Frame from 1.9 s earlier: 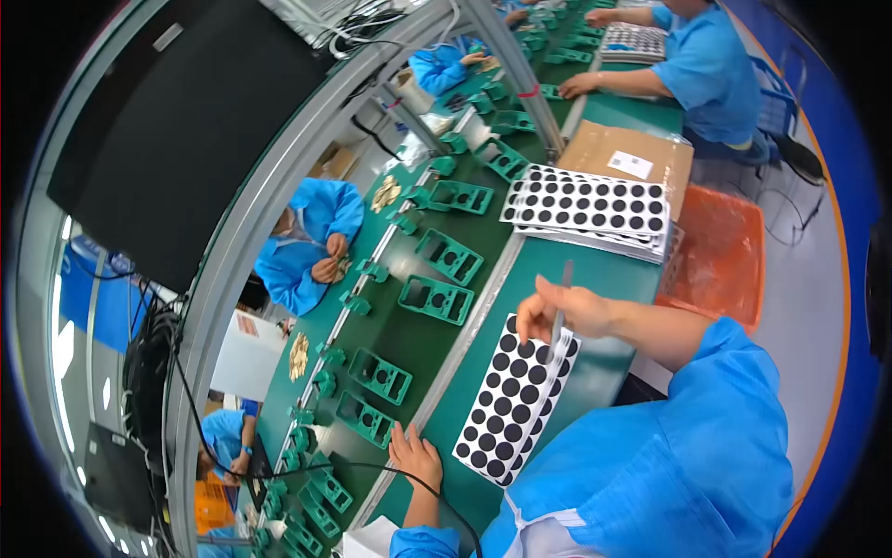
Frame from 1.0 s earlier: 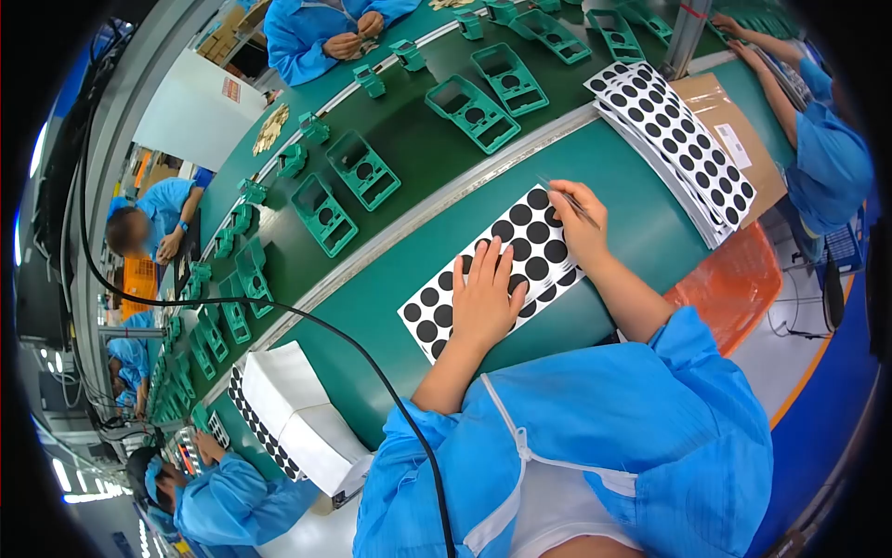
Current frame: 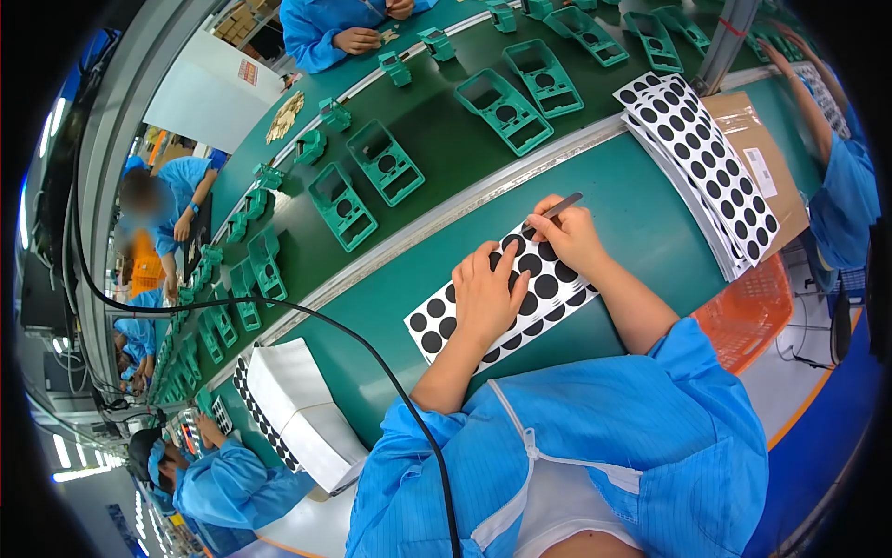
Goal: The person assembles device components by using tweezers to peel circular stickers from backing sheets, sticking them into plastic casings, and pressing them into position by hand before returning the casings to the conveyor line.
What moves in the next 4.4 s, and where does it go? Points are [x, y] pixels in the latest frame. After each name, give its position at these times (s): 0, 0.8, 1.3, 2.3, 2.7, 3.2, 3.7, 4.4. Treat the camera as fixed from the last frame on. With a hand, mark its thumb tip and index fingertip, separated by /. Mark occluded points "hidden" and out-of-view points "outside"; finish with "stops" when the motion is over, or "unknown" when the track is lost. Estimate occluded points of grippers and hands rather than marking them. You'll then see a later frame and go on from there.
metal tweezers: [553, 211] [563, 198] [559, 202] [559, 202] [555, 203] [555, 203] [544, 212] [488, 287]
sheets of black round stickers: [502, 296] [502, 291] [485, 307] stops
green plastic casing: [245, 294] [245, 294] [245, 294] [245, 294] [251, 298] [245, 324] [423, 304] [421, 318]
black circular sticker: [532, 230] [519, 239] [468, 260] [462, 252] [457, 250] [459, 268] [424, 302] [366, 361]
right hand: [531, 218]/[535, 222] [557, 199]/[556, 206] [544, 200]/[544, 202] [554, 198]/[553, 199] [550, 196]/[548, 198] [548, 194]/[545, 192] [534, 209]/[538, 206] [472, 291]/[471, 290]

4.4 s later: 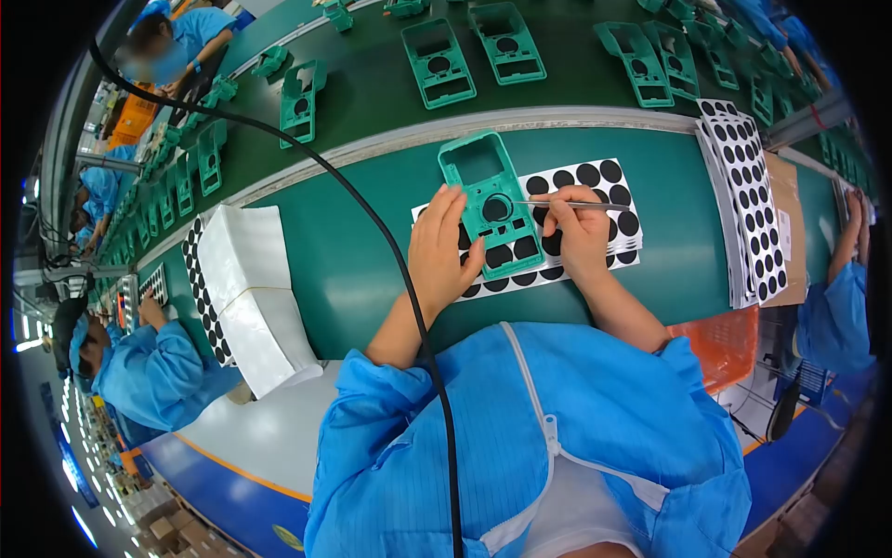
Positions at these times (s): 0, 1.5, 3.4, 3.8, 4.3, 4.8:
metal tweezers: [574, 205] [567, 211] [566, 217] stops
left hand: [475, 240]/[466, 197] [475, 240]/[477, 206] [482, 238]/[505, 219] stops
right hand: [554, 201]/[552, 200] [543, 209]/[538, 206] [536, 212]/[533, 211] stops

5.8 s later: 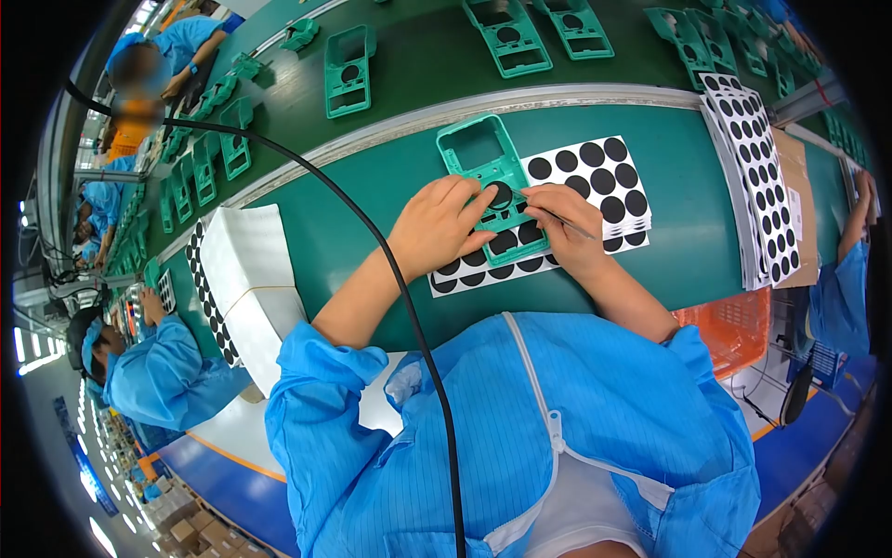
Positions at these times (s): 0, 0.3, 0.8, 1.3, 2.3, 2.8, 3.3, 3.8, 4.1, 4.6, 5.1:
metal tweezers: [560, 220] [556, 227] [535, 235] [534, 231] [669, 161] [653, 149] [649, 151] [649, 152] [652, 152] [660, 149] [663, 153]
green plastic casing: [493, 190] [494, 190] [493, 188] [495, 188] [470, 40] stops
black circular sticker: [498, 195] [498, 196] [498, 194] [501, 194] [471, 43] stops
left hand: [487, 235]/[497, 191] [487, 234]/[493, 188] [489, 229]/[457, 174] [483, 225]/[459, 174] [564, 200]/[562, 157] [593, 188]/[594, 156] [593, 186]/[596, 157] [593, 186]/[596, 157] [592, 187]/[590, 155] [578, 184]/[570, 148] [292, 149]/[269, 147]
right hand: [530, 209]/[530, 201] [527, 212]/[528, 202] [510, 230]/[510, 219] [510, 228]/[511, 218] [653, 148]/[643, 148] [632, 139]/[628, 144] [630, 142]/[625, 147] [629, 143]/[625, 147] [629, 146]/[625, 149] [651, 141]/[646, 146] [652, 142]/[649, 144]

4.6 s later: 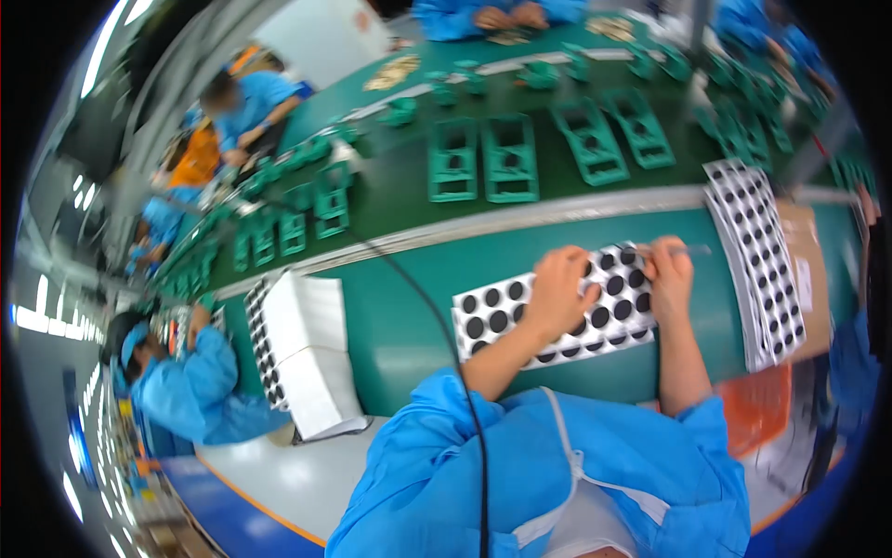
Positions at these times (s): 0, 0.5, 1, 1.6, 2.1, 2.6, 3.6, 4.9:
metal tweezers: [666, 250] [670, 253] [665, 248] [667, 251] [667, 252] [579, 284] [566, 295] [565, 296]
green plastic casing: [294, 219] [294, 219] [290, 220] [308, 209] [503, 292] stops
black circular sticker: [626, 252] [620, 254] [614, 252] [615, 250] [615, 249] [511, 290] stops
left hand: [594, 287]/[587, 256] [359, 233]/[339, 226] [315, 239]/[299, 238] [345, 239]/[329, 225] [535, 351]/[543, 320] [500, 325]/[490, 285] [496, 323]/[492, 295] [498, 322]/[513, 308]
right hand: [658, 243]/[654, 248] [660, 244]/[658, 246] [660, 240]/[658, 243] [659, 244]/[663, 247] [665, 245]/[661, 246] [568, 279]/[563, 279] [548, 292]/[543, 291] [544, 294]/[539, 294]

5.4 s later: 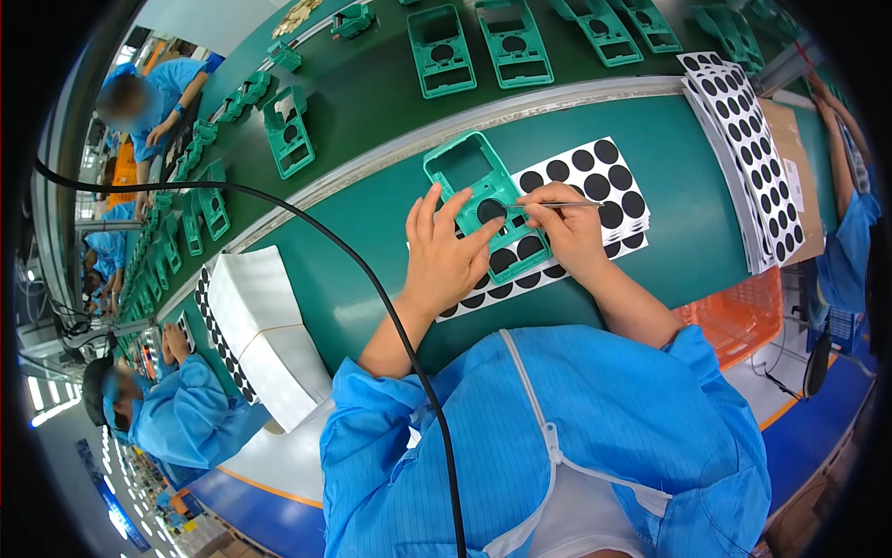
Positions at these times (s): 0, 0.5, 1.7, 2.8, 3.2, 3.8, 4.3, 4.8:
metal tweezers: [557, 204] [559, 204] [550, 228] [522, 258] [537, 256] hidden hidden hidden
green plastic casing: [488, 206] [488, 207] [487, 209] [481, 209] [476, 209] [484, 207] [393, 85] [407, 68]
black circular sticker: [491, 212] [491, 213] [490, 213] [488, 214] [486, 214] [488, 211] [394, 86] [409, 69]
left hand: [479, 244]/[499, 223] [485, 248]/[499, 221] [486, 251]/[499, 221] [484, 255]/[486, 220] [482, 253]/[481, 211] [467, 225]/[425, 186] [372, 89]/[351, 76] [533, 154]/[527, 115]
right hand: [530, 206]/[525, 205] [531, 205]/[526, 204] [524, 224]/[524, 217] [504, 240]/[505, 238] [508, 239]/[507, 232] [568, 224]/[549, 197] [807, 363]/[787, 312] [822, 410]/[805, 341]

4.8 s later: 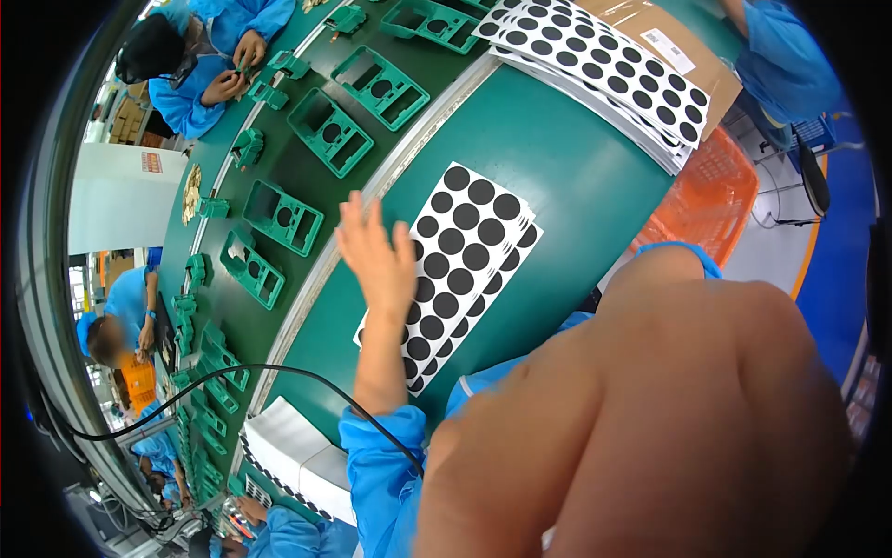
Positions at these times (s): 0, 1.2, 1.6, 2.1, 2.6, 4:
metal tweezers: hidden [490, 140] [486, 142] [481, 145] [478, 158] [493, 140]
sheets of black round stickers: [449, 275] [440, 279] [438, 280] [433, 284] [427, 290] [424, 295]
black circular sticker: [457, 177] [457, 177] [457, 177] [457, 177] [435, 216] [441, 175]
left hand: [399, 227]/[374, 201] [471, 216]/[451, 190] [469, 219]/[450, 191] [463, 224]/[442, 199] [451, 237]/[423, 211] [243, 382]/[233, 392]
right hand: [772, 326]/[666, 288] [467, 156]/[470, 156] unknown

